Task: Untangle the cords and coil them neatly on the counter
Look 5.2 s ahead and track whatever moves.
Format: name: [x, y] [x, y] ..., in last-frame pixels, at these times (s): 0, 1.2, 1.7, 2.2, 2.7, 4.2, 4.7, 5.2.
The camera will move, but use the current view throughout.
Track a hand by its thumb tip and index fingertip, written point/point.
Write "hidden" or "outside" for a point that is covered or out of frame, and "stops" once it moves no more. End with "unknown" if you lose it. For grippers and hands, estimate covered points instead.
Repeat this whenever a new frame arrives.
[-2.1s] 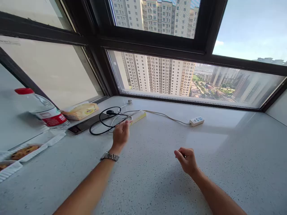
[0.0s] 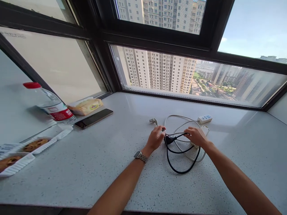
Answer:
cream power strip with black cord: [203, 132] [203, 135] [203, 138] [204, 136] [202, 146] [204, 140] [205, 137] [208, 137]
left hand: [164, 131]/[166, 131] [184, 158]/[183, 136] [187, 158]/[183, 153] [198, 175]/[191, 157] [193, 168]/[193, 168] [181, 114]/[177, 120] [185, 142]/[186, 140] [182, 159]/[181, 158]
right hand: [185, 134]/[184, 134] [228, 121]/[228, 128] [233, 120]/[226, 121] [238, 113]/[239, 123] [199, 116]/[204, 124] [206, 130]/[206, 133] [260, 142]/[263, 148] [279, 146]/[279, 151]

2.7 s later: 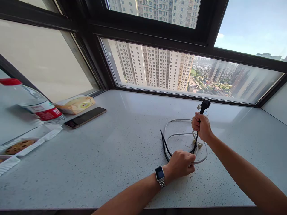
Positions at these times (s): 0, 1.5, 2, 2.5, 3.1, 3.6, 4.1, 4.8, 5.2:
cream power strip with black cord: [197, 142] [199, 137] [201, 134] [204, 133] [207, 136] [212, 135] [185, 114] [159, 109] [159, 109]
white power strip with grey cord: [204, 115] [203, 116] [202, 116] [202, 116] [202, 115] [202, 115] [173, 104] [136, 109] [134, 108]
left hand: [189, 164]/[189, 164] [177, 111]/[173, 117] [181, 139]/[182, 137] [178, 156]/[177, 155] [200, 140]/[208, 129] [209, 137]/[215, 129] [184, 117]/[181, 112] [172, 122]/[171, 113] [166, 130]/[164, 132]
right hand: [194, 113]/[199, 121] [201, 127]/[202, 130] [252, 137]/[255, 142] [270, 140]/[270, 145] [227, 180]/[219, 145] [220, 188]/[216, 152] [246, 167]/[244, 170] [230, 141]/[232, 132] [221, 129]/[221, 134]

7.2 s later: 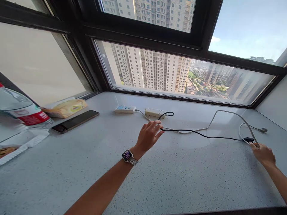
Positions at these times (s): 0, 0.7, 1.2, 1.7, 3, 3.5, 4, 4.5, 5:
cream power strip with black cord: [154, 113] [152, 113] [152, 113] [152, 113] [153, 115] [163, 123] [173, 125] [165, 137] [169, 145]
left hand: [163, 131]/[162, 128] [167, 138]/[167, 137] [172, 166]/[166, 163] [174, 144]/[174, 142] [145, 80]/[142, 91] [156, 98]/[150, 114] [155, 118]/[155, 132] [148, 105]/[146, 123] [165, 141]/[158, 152]
right hand: [250, 142]/[250, 146] [246, 109]/[240, 114] [208, 128]/[209, 127] [216, 145]/[214, 146] [197, 113]/[200, 120] [157, 144]/[165, 142] [177, 112]/[181, 115] [174, 137]/[178, 128] [182, 138]/[175, 145]

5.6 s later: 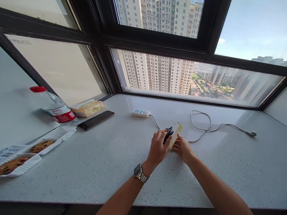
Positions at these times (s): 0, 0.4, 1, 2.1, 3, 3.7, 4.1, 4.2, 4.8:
cream power strip with black cord: [175, 135] [170, 130] [223, 131] [223, 146] [246, 146] [276, 143] stops
left hand: [172, 138]/[171, 138] [172, 143]/[167, 135] [211, 137]/[205, 129] [216, 178]/[210, 155] [183, 142]/[184, 140] [181, 141]/[181, 141] [179, 136]/[179, 137] [176, 132]/[177, 133] [138, 119]/[140, 121]
right hand: [177, 133]/[174, 138] [178, 135]/[173, 134] [221, 135]/[213, 133] [222, 152]/[220, 148] [228, 153]/[227, 147] [214, 128]/[216, 132] [211, 111]/[210, 111] [204, 112]/[201, 111] [187, 148]/[195, 154]

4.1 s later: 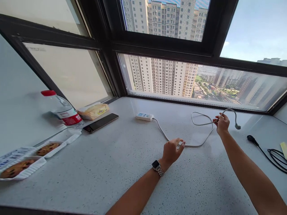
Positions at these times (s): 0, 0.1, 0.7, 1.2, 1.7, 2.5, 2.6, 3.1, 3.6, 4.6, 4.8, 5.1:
white power strip with grey cord: [144, 117] [144, 117] [145, 117] [146, 117] [147, 118] [150, 119] [144, 118] [148, 119] [148, 119] [149, 118] [147, 118] [154, 125]
left hand: [183, 142]/[183, 142] [179, 137]/[180, 137] [141, 123]/[143, 125] [135, 118]/[135, 120] [179, 119]/[178, 127] [143, 106]/[147, 109] [158, 114]/[159, 123] [177, 122]/[170, 133] [132, 76]/[131, 83] [181, 122]/[178, 133] [169, 103]/[165, 117] [84, 50]/[91, 75]
right hand: [217, 115]/[215, 115] [209, 116]/[206, 115] [191, 155]/[199, 161] [239, 136]/[252, 145] [215, 126]/[214, 130] [223, 136]/[234, 143] [221, 120]/[233, 126] [202, 130]/[205, 140] [210, 182]/outside [167, 146]/[180, 149] [170, 171]/[178, 172] [186, 156]/[192, 162]

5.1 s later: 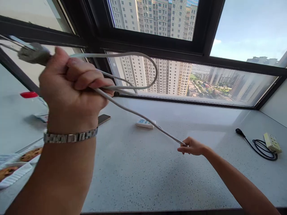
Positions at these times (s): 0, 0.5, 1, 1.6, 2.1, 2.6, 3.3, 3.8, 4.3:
white power strip with grey cord: [146, 124] [165, 140] [176, 132] [165, 144] [177, 131] [182, 137] [191, 129] [228, 114] [228, 114]
left hand: [69, 52]/[77, 76] [155, 124]/[149, 133] [172, 124]/[170, 133] [132, 138]/[128, 144] [140, 134]/[135, 143] [172, 133]/[165, 138] [161, 128]/[158, 129] [165, 132]/[163, 132] [181, 144]/[176, 153]
right hand: [179, 152]/[185, 156] [206, 113]/[207, 116] [162, 146]/[171, 143] [164, 154]/[170, 142] [170, 138]/[176, 129] [178, 140]/[177, 135] [176, 139]/[175, 132] [206, 126]/[206, 127] [177, 140]/[178, 153]

